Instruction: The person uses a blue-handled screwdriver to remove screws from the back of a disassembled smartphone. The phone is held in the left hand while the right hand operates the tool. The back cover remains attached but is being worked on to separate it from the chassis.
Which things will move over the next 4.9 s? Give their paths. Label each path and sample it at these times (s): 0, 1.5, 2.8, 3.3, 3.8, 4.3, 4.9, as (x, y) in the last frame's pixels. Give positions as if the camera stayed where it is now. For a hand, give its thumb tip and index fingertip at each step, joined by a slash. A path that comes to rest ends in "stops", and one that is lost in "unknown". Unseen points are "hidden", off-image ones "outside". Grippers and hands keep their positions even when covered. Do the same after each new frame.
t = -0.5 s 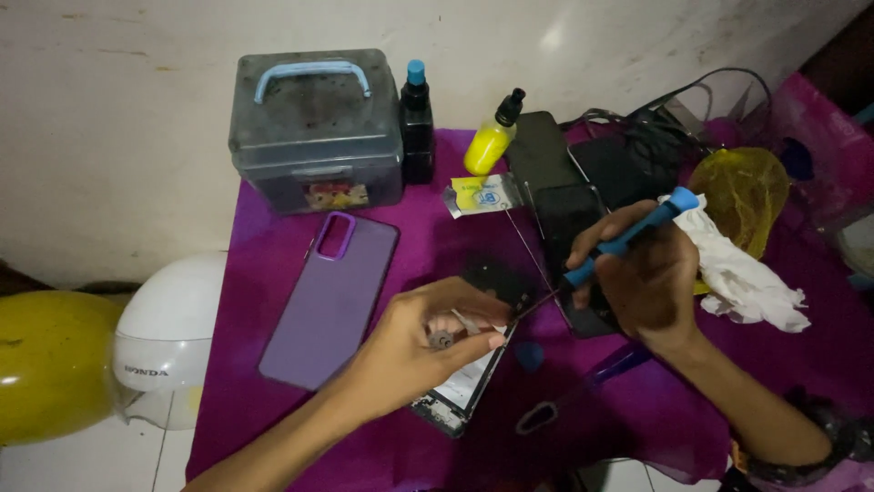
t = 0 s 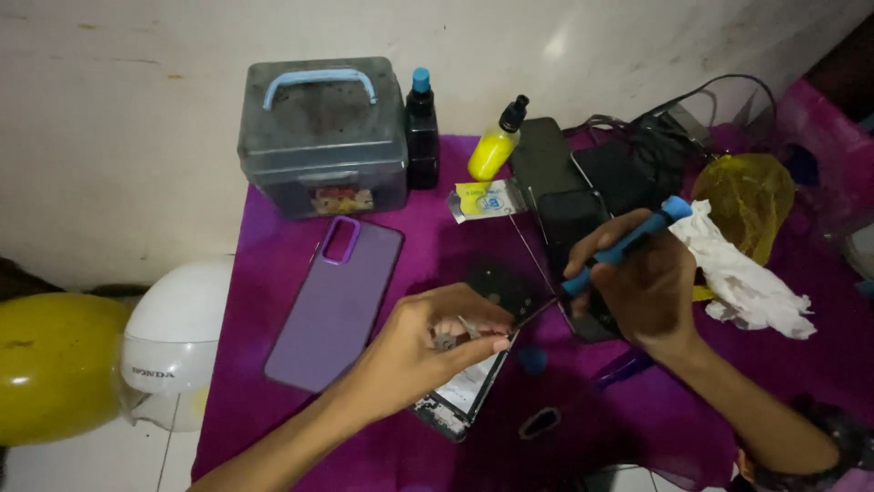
blue-handled screwdriver: (613, 254) (619, 269) (649, 270) (635, 274) (667, 278) (685, 291) (632, 316)
black smartphone with exposed battery: (477, 355) (475, 354) (469, 357) (465, 354) (467, 325) (466, 312) (460, 292)
left hand: (510, 344)/(514, 325) (503, 340)/(504, 336) (479, 305)/(479, 297) (486, 359)/(443, 307) (483, 337)/(464, 282) (482, 329)/(472, 282) (488, 338)/(455, 255)
right hand: (597, 270)/(601, 246) (599, 289)/(610, 262) (698, 240)/(647, 263) (600, 275)/(621, 264) (651, 273)/(661, 264) (682, 367)/(678, 275) (605, 325)/(627, 300)

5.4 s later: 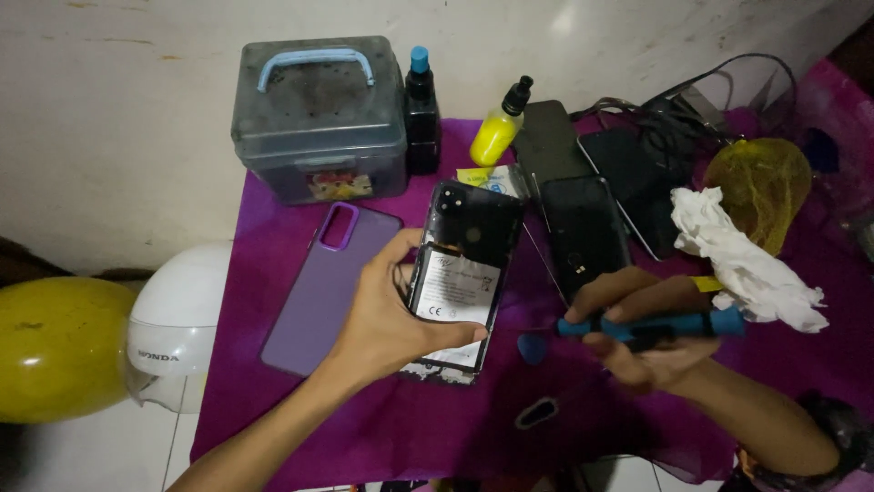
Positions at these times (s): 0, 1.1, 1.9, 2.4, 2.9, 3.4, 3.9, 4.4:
blue-handled screwdriver: (621, 327) (611, 337) (609, 336) (609, 337) (597, 345) (583, 340) (575, 337) (569, 337)
right hand: (586, 334)/(610, 316) (573, 346)/(596, 328) (568, 345)/(596, 322) (568, 344)/(594, 326) (543, 355)/(575, 341) (578, 360)/(547, 347) (533, 339)/(529, 306) (543, 355)/(536, 332)

